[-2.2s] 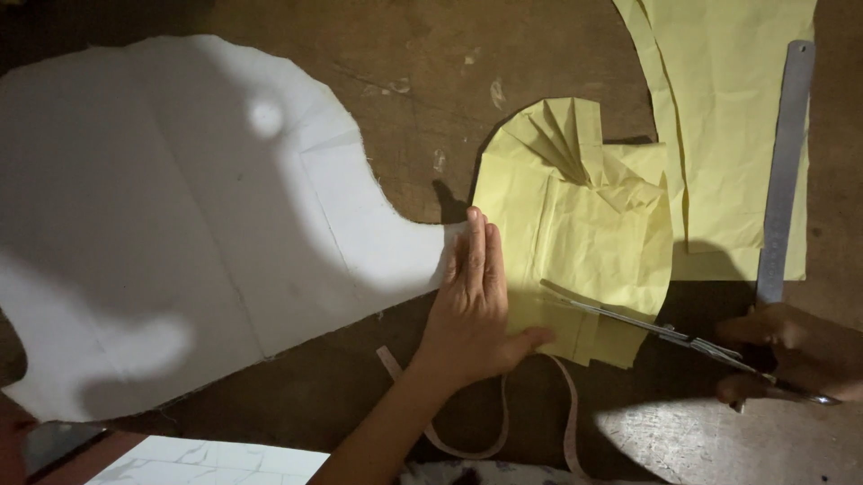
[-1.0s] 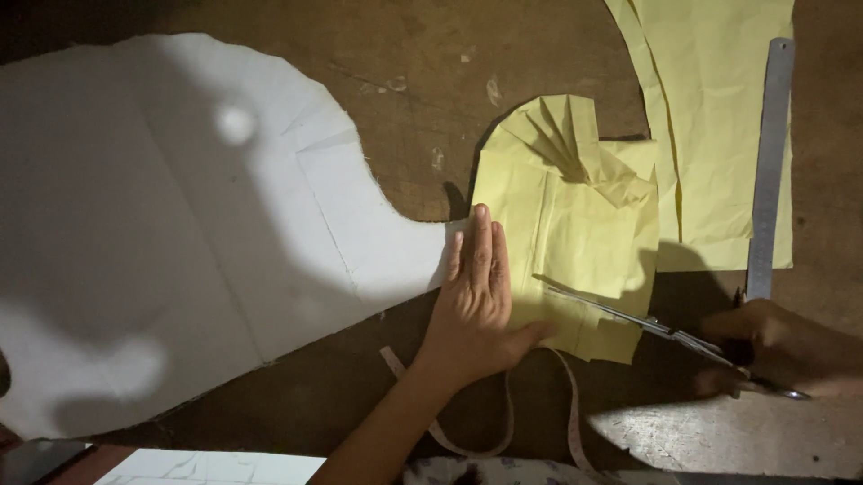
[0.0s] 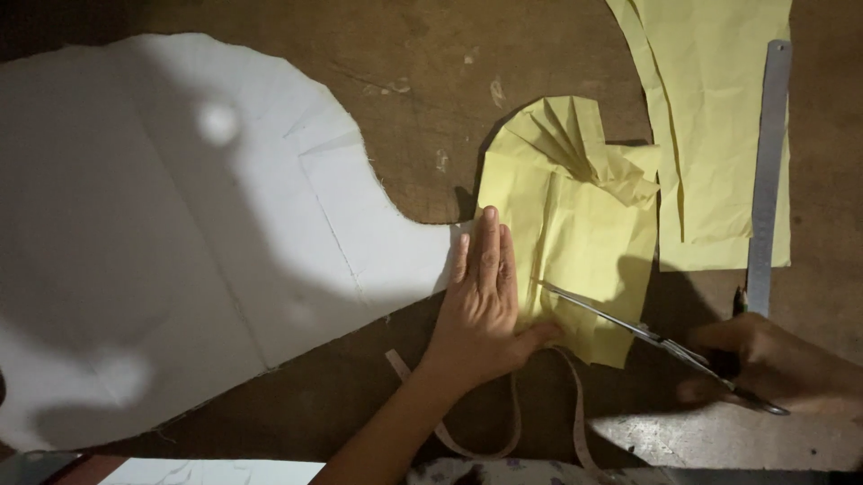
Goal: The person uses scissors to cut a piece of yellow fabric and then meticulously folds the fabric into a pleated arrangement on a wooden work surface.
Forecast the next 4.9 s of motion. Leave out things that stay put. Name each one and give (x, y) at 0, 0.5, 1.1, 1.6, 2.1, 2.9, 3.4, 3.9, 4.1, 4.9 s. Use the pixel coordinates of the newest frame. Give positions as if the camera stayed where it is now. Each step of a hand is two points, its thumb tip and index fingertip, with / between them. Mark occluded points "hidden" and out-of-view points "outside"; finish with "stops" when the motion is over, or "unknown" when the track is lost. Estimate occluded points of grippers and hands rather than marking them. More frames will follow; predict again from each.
metal scissors with black handles: (666, 345) (666, 342) (661, 344) (629, 348) (616, 363) (585, 372) (566, 370) (560, 355) (562, 355) (552, 326)
left hand: (570, 331)/(506, 228) (540, 307)/(525, 231) (541, 320)/(513, 225) (547, 315)/(508, 228) (543, 308)/(509, 228) (505, 282)/(504, 205) (524, 288)/(501, 202) (524, 288)/(502, 201) (510, 285)/(503, 205) (517, 172)/(566, 130)
right hand: (684, 400)/(704, 386) (693, 399)/(708, 392) (681, 402)/(693, 389) (640, 410)/(664, 404) (611, 417)/(628, 420) (563, 402)/(576, 418) (538, 383)/(545, 394) (527, 363)/(531, 376) (527, 367)/(526, 376) (513, 349)/(512, 359)

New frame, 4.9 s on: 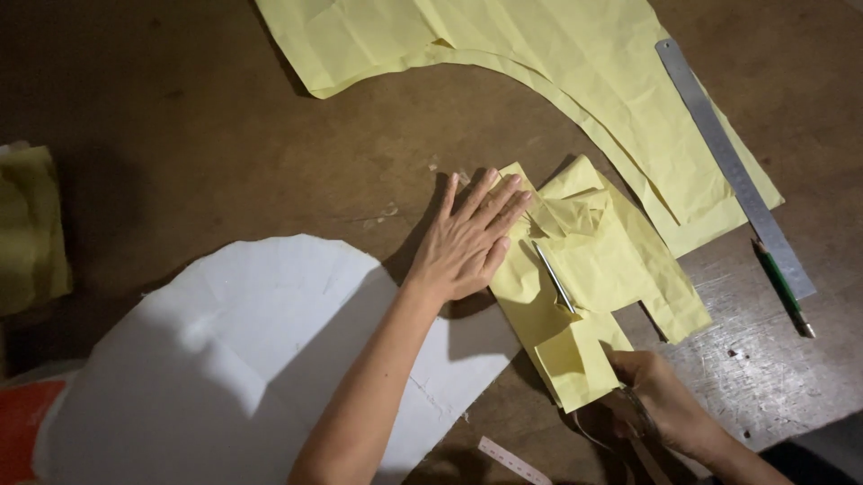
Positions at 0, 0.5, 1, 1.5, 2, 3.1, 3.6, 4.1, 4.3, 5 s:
metal scissors with black handles: (603, 356) (589, 357) (615, 357) (629, 373) (621, 383) (591, 387) (642, 400) (718, 420) (649, 394) (653, 403)
small pleated yellow fabric piece: (587, 272) (587, 276) (596, 288) (604, 302) (616, 302) (628, 319) (654, 328) (611, 288) (607, 287) (613, 281)
left hand: (507, 238)/(529, 192) (506, 239)/(529, 192) (524, 254)/(523, 209) (521, 224)/(519, 217) (548, 268)/(555, 245) (561, 285)/(568, 274) (589, 298)/(605, 282) (547, 267)/(559, 243) (540, 272)/(547, 257) (518, 288)/(515, 270)
right hand: (579, 392)/(584, 401) (571, 386)/(575, 400) (626, 401)/(618, 401) (637, 417)/(623, 384) (631, 436)/(616, 397) (608, 416)/(590, 390) unknown

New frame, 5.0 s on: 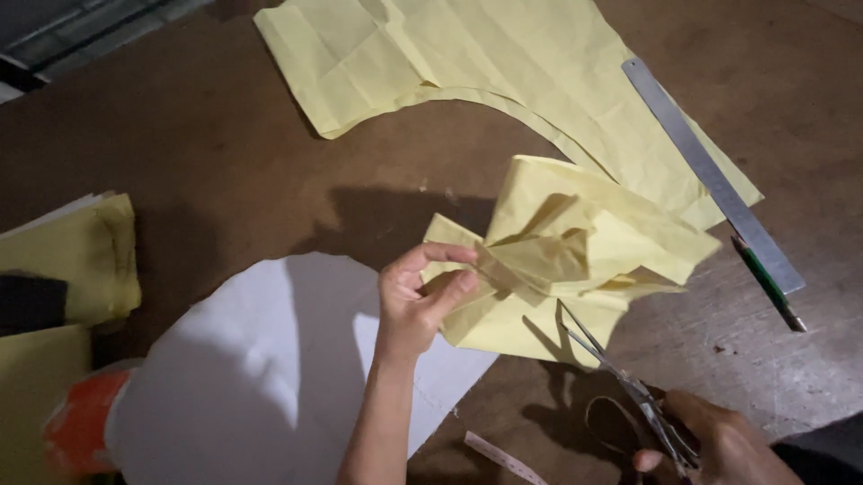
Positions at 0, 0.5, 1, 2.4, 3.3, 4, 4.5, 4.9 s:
metal scissors with black handles: (636, 392) (661, 360) (657, 321) (650, 378) (589, 347) (562, 331) (572, 352) (568, 364)
small pleated yellow fabric piece: (556, 265) (539, 253) (521, 249) (544, 271) (552, 273) (542, 277) (540, 289) (540, 301)
left hand: (474, 275)/(472, 261) (450, 280)/(448, 264) (450, 268)/(446, 251) (487, 242)/(473, 229) (483, 236)/(475, 211) (444, 250)/(439, 259) (477, 310)/(468, 268) (470, 323)/(463, 298)
right hand: (628, 448)/(640, 423) (658, 409)/(669, 415) (657, 361)/(660, 385) (644, 422)/(651, 412) (586, 395)/(615, 368) (567, 385)/(588, 371) (571, 411)/(570, 356) (569, 437)/(580, 376)

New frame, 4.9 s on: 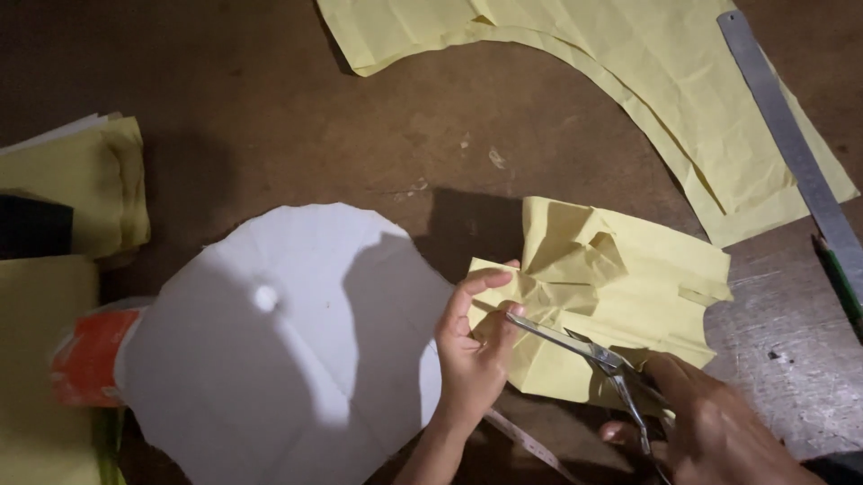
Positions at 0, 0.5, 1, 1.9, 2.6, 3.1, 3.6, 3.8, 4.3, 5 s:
metal scissors with black handles: (610, 362) (610, 368) (618, 372) (618, 379) (616, 378) (613, 382) (608, 387) (601, 384) (599, 387) (594, 392)
small pleated yellow fabric piece: (603, 298) (609, 303) (618, 296) (593, 311) (600, 312) (597, 312) (599, 314) (601, 312) (599, 316) (593, 311)
left hand: (515, 311)/(512, 284) (518, 327)/(521, 331) (513, 339)/(516, 350) (520, 327)/(522, 322) (549, 351)/(530, 318) (545, 348)/(530, 321) (534, 337)/(528, 311) (538, 336)/(530, 310) stops
right hand: (602, 440)/(620, 377) (604, 439)/(642, 403) (607, 435)/(637, 377) (624, 461)/(622, 368) (616, 454)/(619, 419) (611, 448)/(619, 431) (599, 445)/(619, 446) (592, 444)/(589, 412) (572, 436)/(570, 403) (568, 436)/(584, 442)

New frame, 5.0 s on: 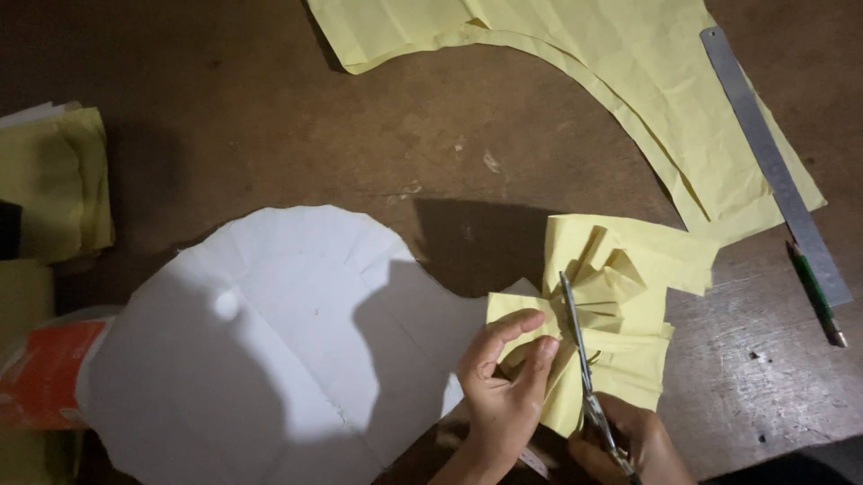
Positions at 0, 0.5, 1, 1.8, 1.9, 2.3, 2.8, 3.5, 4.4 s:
metal scissors with black handles: (591, 395) (593, 390) (598, 385) (601, 390) (600, 389) (594, 392) (594, 390) (594, 386) (638, 399)
small pleated yellow fabric piece: (600, 315) (603, 316) (606, 318) (616, 325) (614, 324) (611, 313) (613, 313) (609, 309) (597, 328)
left hand: (552, 340)/(541, 318) (555, 339)/(544, 322) (554, 343)/(549, 324) (564, 349)/(557, 330) (565, 347)/(556, 330) (562, 347)/(560, 329) (564, 346)/(561, 330) (565, 347)/(563, 332) (515, 332)/(522, 331)
right hand: (567, 439)/(582, 446) (576, 433)/(565, 417) (571, 436)/(557, 389) (590, 434)/(569, 373) (594, 436)/(564, 406) (564, 440)/(557, 410) (570, 434)/(557, 375) (557, 427)/(559, 412) (676, 481)/(654, 409)

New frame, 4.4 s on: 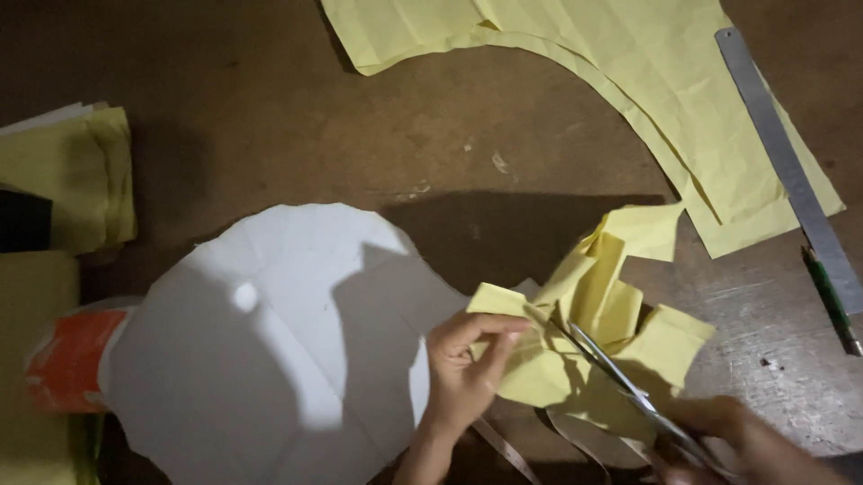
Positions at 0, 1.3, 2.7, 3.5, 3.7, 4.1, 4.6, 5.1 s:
metal scissors with black handles: (643, 401) hidden (829, 219) (829, 219) (829, 219) (829, 219) hidden hidden
small pleated yellow fabric piece: (600, 327) (600, 317) (608, 335) (589, 338) (586, 340) (579, 349) (446, 322) (452, 326)
left hand: (518, 329)/(525, 329) (550, 317)/(514, 274) (534, 296)/(536, 276) (539, 311)/(534, 313) (529, 310)/(531, 302) (496, 297)/(500, 264) (470, 296)/(473, 265) (358, 290)/(368, 252)

